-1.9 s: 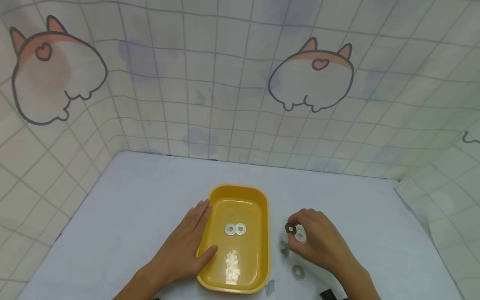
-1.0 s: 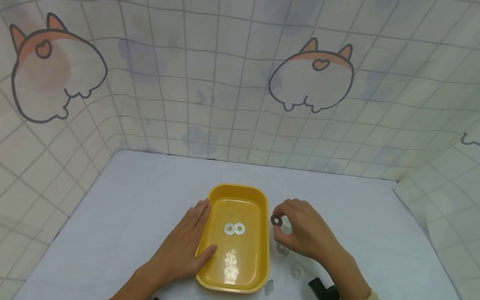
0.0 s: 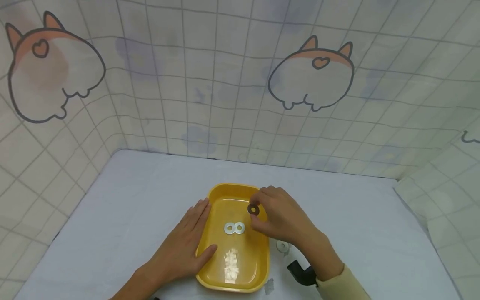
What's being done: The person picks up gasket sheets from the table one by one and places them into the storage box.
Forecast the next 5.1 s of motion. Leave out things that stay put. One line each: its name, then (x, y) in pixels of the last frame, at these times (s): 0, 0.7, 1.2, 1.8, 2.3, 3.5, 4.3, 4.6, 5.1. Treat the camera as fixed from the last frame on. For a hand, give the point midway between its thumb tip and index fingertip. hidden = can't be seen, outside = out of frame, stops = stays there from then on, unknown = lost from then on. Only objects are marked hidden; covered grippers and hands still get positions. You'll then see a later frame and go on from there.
metal washer gasket: (253, 209) (244, 209) (242, 209) (235, 217) stops
right hand: (252, 210) (243, 211) (240, 210) (242, 204) (260, 209) (290, 262) (292, 267) (292, 267) (296, 270)

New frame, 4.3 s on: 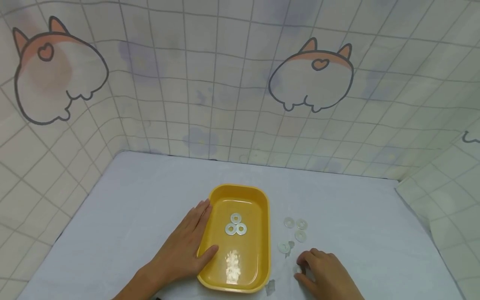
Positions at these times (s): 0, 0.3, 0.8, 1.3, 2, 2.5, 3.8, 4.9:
metal washer gasket: (299, 271) (299, 271) (298, 271) (297, 271) (300, 269) (297, 261) (291, 238) (270, 224)
right hand: (294, 268) (294, 268) (297, 271) (296, 273) (295, 269) (292, 258) (288, 236) (267, 224)

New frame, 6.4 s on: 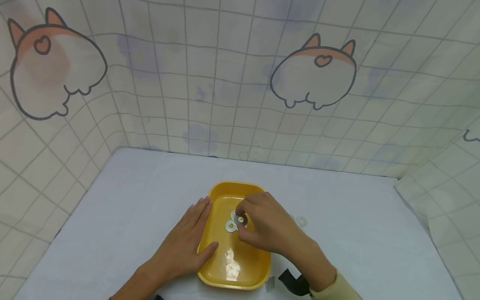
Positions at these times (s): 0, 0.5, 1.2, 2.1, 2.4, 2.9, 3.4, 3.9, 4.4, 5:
metal washer gasket: (241, 219) (234, 219) (219, 226) (217, 233) stops
right hand: (239, 219) (232, 219) (223, 212) (255, 215) (264, 218) (279, 231) (286, 232) (287, 239) stops

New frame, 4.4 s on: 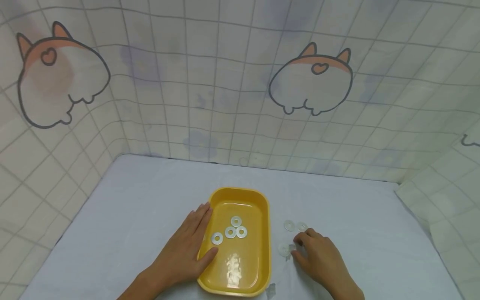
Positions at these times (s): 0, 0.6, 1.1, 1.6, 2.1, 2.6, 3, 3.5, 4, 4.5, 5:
metal washer gasket: (300, 240) (299, 242) (301, 242) (300, 243) (299, 245) (297, 246) (296, 246) (295, 245) (292, 244) (290, 242) (286, 238)
right hand: (290, 244) (291, 246) (294, 242) (294, 244) (296, 245) (296, 246) (295, 245) (293, 243) (290, 242) (289, 240) (286, 236)

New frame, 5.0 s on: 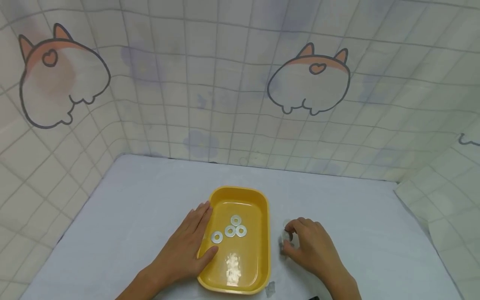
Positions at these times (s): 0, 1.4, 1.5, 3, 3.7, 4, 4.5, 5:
metal washer gasket: (285, 237) (277, 229) (275, 228) (256, 227) (250, 229) (244, 233) (242, 244) (242, 244)
right hand: (284, 234) (274, 229) (273, 228) (256, 226) (248, 228) (245, 230) (253, 222) (265, 223)

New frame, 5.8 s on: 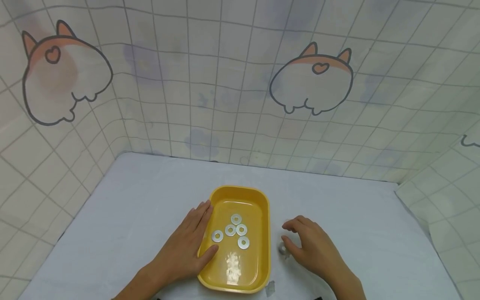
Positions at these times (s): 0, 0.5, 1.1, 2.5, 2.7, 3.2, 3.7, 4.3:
right hand: (280, 231) (281, 242) (284, 246) (283, 245) (284, 248) (284, 250) (281, 247) (281, 245)

